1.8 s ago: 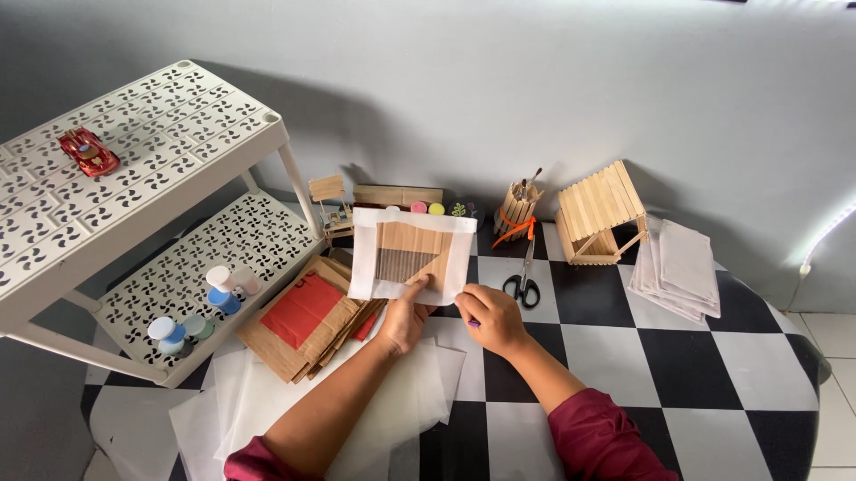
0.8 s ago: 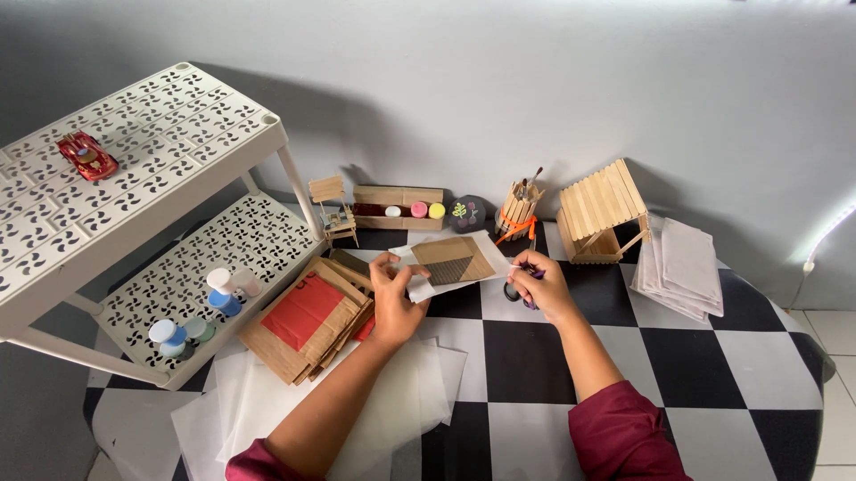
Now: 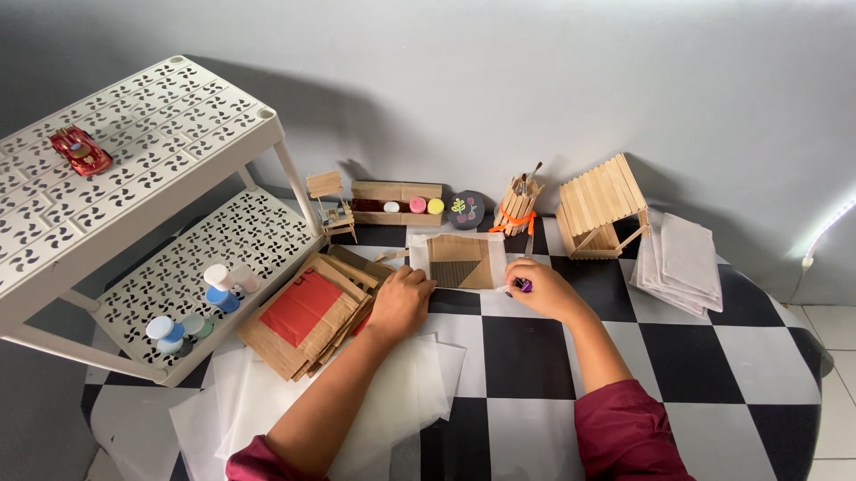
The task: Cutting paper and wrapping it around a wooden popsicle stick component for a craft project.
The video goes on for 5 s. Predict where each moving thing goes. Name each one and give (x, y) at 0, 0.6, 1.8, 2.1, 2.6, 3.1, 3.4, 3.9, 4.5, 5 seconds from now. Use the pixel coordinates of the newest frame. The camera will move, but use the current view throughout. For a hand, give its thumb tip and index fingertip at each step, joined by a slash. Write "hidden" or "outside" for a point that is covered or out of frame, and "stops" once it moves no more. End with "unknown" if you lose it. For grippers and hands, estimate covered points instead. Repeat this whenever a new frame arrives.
cardboard panel wrapped in white paper: (457, 262) (452, 263) (452, 262) (453, 262) (455, 261) (460, 256) (462, 248) (442, 213) (485, 240) (490, 247)
purple stapler: (523, 285) (511, 286) (512, 282) (511, 280) (515, 281) (521, 280) (534, 271) (516, 281) (465, 302) (469, 303)
left hand: (425, 291)/(431, 289) (417, 290)/(430, 281) (418, 283)/(424, 259) (419, 281)/(424, 260) (417, 280)/(417, 252) (418, 271)/(409, 247) (421, 273)/(410, 252) (423, 262)/(410, 247) (455, 289)/(443, 272) (454, 292)/(443, 277)
right hand: (513, 290)/(511, 291) (501, 283)/(503, 289) (500, 286)/(507, 276) (501, 285)/(506, 277) (504, 288)/(509, 282) (506, 281)/(508, 279) (516, 262)/(517, 262) (495, 281)/(506, 257) (443, 305)/(455, 312) (448, 303)/(456, 310)

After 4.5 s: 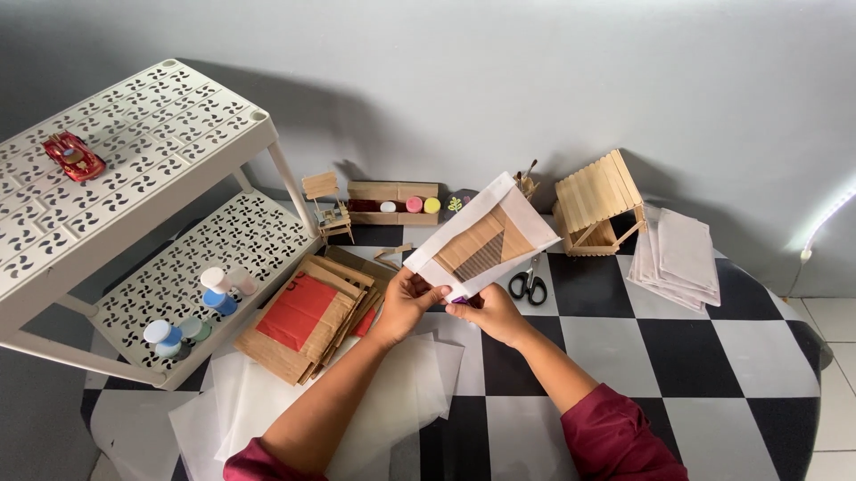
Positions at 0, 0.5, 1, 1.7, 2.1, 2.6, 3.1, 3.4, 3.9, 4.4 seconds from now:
cardboard panel wrapped in white paper: (481, 238) (487, 245) (447, 231) (418, 245) (411, 245) (414, 250) (416, 252) (397, 248) (412, 261) (422, 254)
purple stapler: (463, 301) (467, 301) (512, 285) (490, 295) (481, 296) (479, 299) (487, 289) (471, 301) (468, 300) (476, 303)
left hand: (452, 287)/(441, 271) (452, 290)/(440, 275) (391, 253)/(403, 237) (432, 270)/(436, 269) (428, 267)/(437, 270) (455, 284)/(451, 281) (452, 287)/(446, 281) (445, 279)/(437, 274) (465, 292)/(453, 274) (442, 281)/(433, 272)
right hand: (441, 303)/(453, 310) (447, 302)/(455, 308) (495, 264)/(497, 258) (462, 283)/(463, 282) (458, 288)/(463, 279) (458, 286)/(464, 287) (462, 281)/(470, 288) (451, 300)/(454, 276) (448, 295)/(452, 286) (461, 284)/(464, 284)

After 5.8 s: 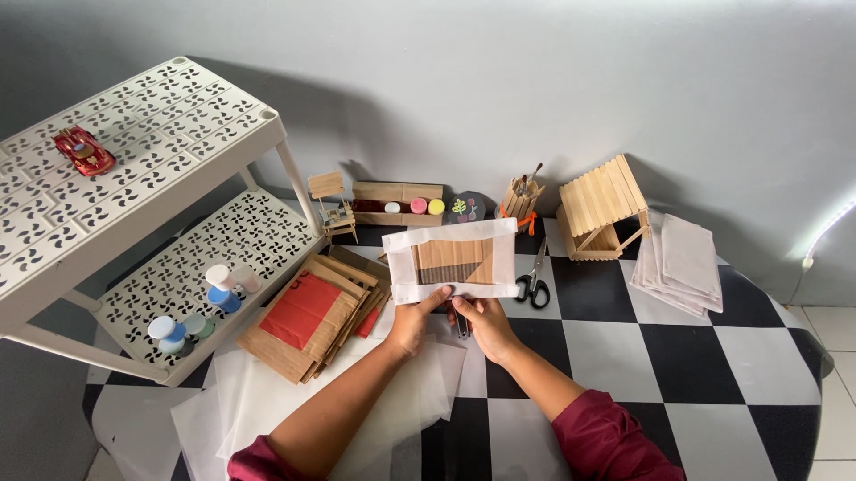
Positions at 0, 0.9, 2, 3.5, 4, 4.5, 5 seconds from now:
cardboard panel wrapped in white paper: (451, 261) (451, 266) (464, 273) (463, 259) (469, 264) (466, 273) (446, 256)
purple stapler: (461, 318) (461, 310) (513, 278) (464, 315) (467, 312) hidden hidden
left hand: (466, 282)/(456, 274) (445, 284)/(442, 294) (439, 285)/(451, 281) (459, 288)/(453, 287) (457, 292)/(446, 292) (432, 290)/(432, 275) (435, 285)/(425, 263)
right hand: (451, 297)/(452, 290) (466, 285)/(449, 277) (494, 271)/(511, 253) (455, 290)/(451, 295) (462, 287)/(464, 289) (472, 294)/(475, 272) (499, 266)/(486, 269)

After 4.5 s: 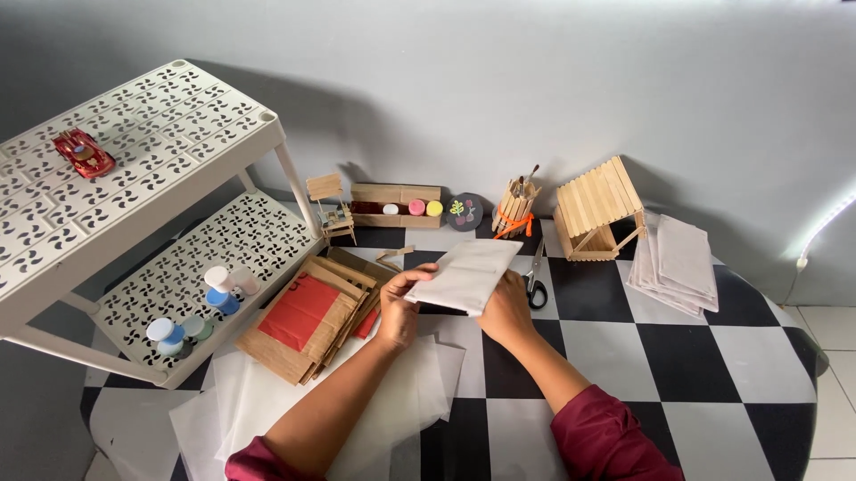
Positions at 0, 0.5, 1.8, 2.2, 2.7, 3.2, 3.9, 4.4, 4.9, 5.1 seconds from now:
cardboard panel wrapped in white paper: (465, 274) (446, 257) (452, 270) (464, 262) (520, 280) (715, 267) (709, 258) (680, 262) (707, 264) (706, 260)
left hand: (432, 291)/(431, 276) (435, 286)/(425, 265) (439, 278)/(420, 262) (438, 249)/(438, 256) (511, 246)/(502, 239) (676, 287)/(686, 263) (683, 313)/(695, 286) (670, 316)/(679, 292) (660, 297)/(682, 290) (646, 270)/(672, 277)
right hand: (471, 295)/(474, 273) (498, 267)/(485, 270) (482, 272)/(498, 249) (518, 253)/(513, 254) (558, 265)/(552, 246) (759, 269)/(770, 268) (742, 264)/(748, 261) (711, 276)/(709, 270) (759, 257)/(757, 251) (687, 276)/(680, 281)

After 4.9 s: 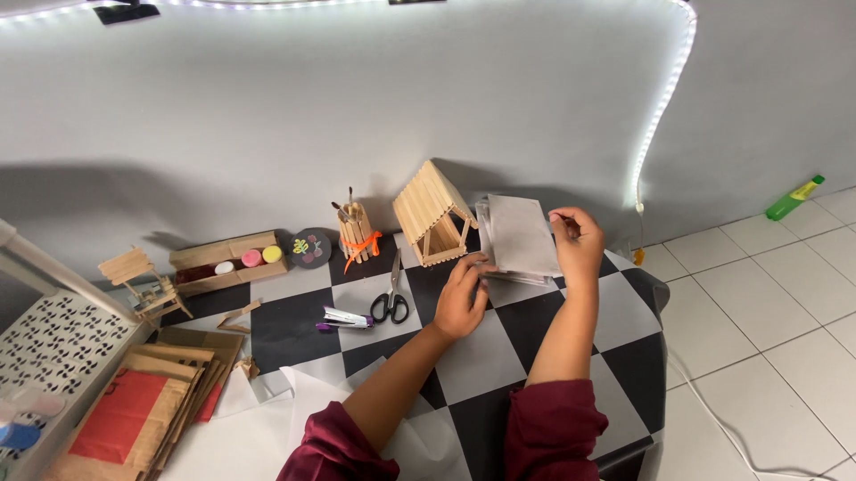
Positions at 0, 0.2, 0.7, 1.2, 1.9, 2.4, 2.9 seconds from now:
cardboard piece with red patch: (118, 421) (118, 421) (118, 421) (118, 421) (115, 443) (58, 431) (106, 439)
thin white paper sheet: (314, 417) (314, 417) (217, 442) (233, 440) outside outside outside
left hand: (482, 281)/(497, 269) (444, 263)/(465, 263) (359, 330)/(384, 337) (150, 381)/(161, 350) (130, 409)/(121, 387) (5, 394)/(23, 383) (41, 428)/(71, 394)
right hand: (554, 219)/(551, 214) (489, 256)/(485, 262) (282, 348)/(296, 327) (296, 386)/(284, 341) (289, 383)/(271, 386) (166, 412)/(152, 391) (163, 355)/(153, 354)

